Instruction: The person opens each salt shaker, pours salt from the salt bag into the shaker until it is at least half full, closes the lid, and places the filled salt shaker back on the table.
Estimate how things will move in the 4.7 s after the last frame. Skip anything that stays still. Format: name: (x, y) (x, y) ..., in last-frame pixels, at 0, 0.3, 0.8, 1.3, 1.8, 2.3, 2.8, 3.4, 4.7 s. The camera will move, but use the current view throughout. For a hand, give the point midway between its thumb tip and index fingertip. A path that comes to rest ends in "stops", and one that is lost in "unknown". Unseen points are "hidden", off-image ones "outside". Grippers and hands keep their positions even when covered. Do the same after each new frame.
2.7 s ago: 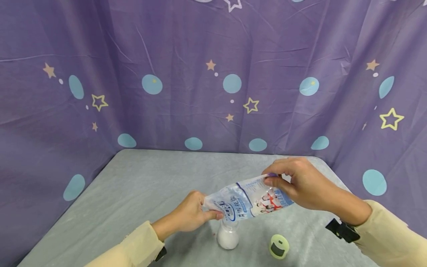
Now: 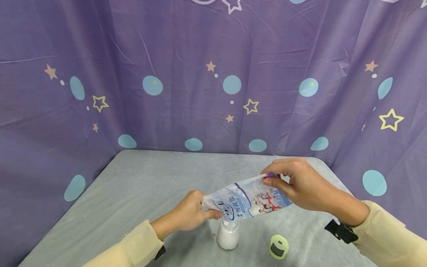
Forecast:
blue and white salt bag: (248, 198) (248, 198) (251, 199) (255, 199) (256, 201) (257, 204) (259, 205) (260, 206) (257, 201)
left hand: (218, 215) (219, 215) (219, 214) (220, 211) (220, 208) (220, 207) (221, 204) (225, 199) (233, 186)
right hand: (258, 183) (260, 185) (266, 186) (273, 189) (276, 193) (277, 200) (278, 206) (276, 212) (273, 215)

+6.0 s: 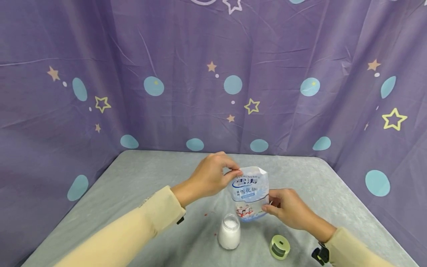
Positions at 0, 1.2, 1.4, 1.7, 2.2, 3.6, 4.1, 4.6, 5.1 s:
blue and white salt bag: (250, 194) (243, 192) (242, 191) stops
left hand: (237, 174) (239, 171) (240, 170) (239, 168) (237, 168) (229, 168) (217, 177) (207, 182) (203, 189)
right hand: (257, 207) (246, 203) (245, 203) (245, 202) (245, 201) (248, 201) (250, 199) (254, 201) (257, 203)

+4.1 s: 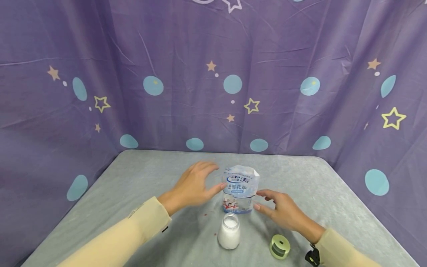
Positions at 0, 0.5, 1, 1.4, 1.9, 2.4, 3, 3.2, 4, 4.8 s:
left hand: (217, 176) (207, 182) (202, 189) (202, 194) (201, 199) (201, 203) (202, 207) (201, 208) (200, 213) (201, 216)
right hand: (250, 199) (254, 201) (257, 202) (261, 205) (265, 211) (269, 219) (269, 231) (271, 235) (272, 244) (271, 247)

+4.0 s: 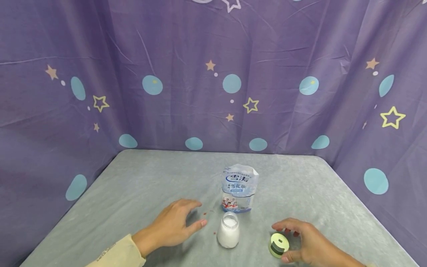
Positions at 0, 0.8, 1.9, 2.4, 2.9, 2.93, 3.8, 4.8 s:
light green shaker lid: (280, 245) (279, 245) (271, 234) (268, 228) (265, 226) (265, 226) (263, 224) (258, 222)
left hand: (199, 212) (200, 215) (208, 223) (212, 226) (218, 230) (218, 230) (225, 231) (229, 234)
right hand: (272, 244) (271, 246) (265, 233) (261, 228) (258, 226) (258, 226) (255, 224) (251, 222)

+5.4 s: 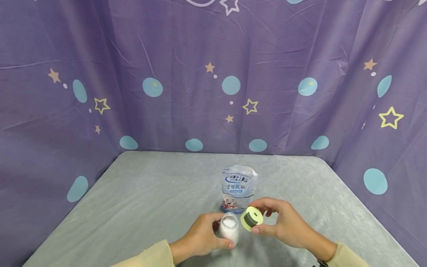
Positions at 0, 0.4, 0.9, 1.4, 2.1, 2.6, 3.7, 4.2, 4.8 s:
light green shaker lid: (252, 219) (249, 217) (244, 216) (240, 214) (234, 215) (232, 216) (233, 218) (237, 219) (245, 221)
right hand: (245, 219) (242, 217) (237, 216) (232, 215) (225, 217) (223, 218) (225, 221) (230, 221) (238, 223)

